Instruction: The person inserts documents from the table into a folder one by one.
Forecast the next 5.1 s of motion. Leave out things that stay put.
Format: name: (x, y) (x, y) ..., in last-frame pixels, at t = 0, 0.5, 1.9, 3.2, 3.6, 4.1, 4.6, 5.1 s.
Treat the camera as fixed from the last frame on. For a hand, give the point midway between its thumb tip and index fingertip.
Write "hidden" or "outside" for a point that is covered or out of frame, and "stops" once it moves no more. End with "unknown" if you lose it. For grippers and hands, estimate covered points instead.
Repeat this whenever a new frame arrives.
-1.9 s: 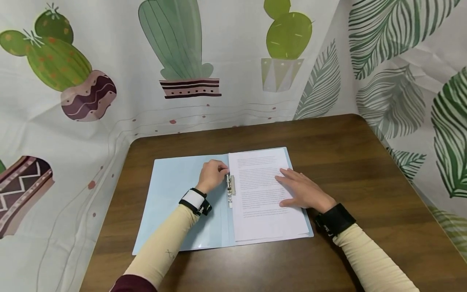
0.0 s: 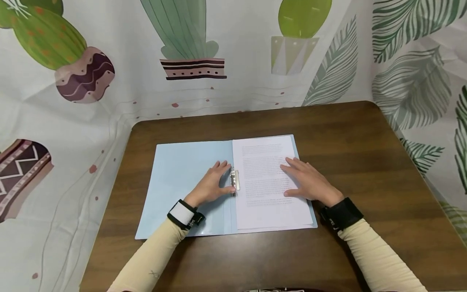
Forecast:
light blue folder with metal clip: (228, 185) (229, 185) (226, 185) (224, 190) (225, 191) (248, 189) (263, 185) (264, 186)
left hand: (230, 177) (230, 179) (228, 179) (151, 167) (147, 145) (229, 156) (248, 167) (253, 172)

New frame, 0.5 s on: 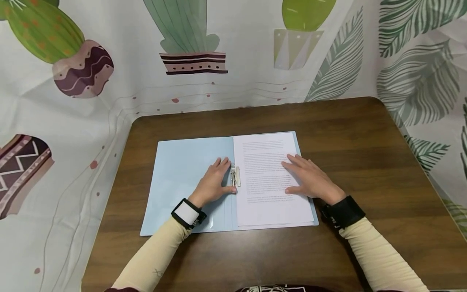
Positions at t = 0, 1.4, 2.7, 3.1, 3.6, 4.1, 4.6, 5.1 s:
light blue folder with metal clip: (230, 182) (227, 182) (225, 187) (225, 189) (249, 187) (264, 183) stops
left hand: (231, 176) (229, 176) (151, 164) (146, 142) (230, 153) (249, 165) (255, 169) (255, 170)

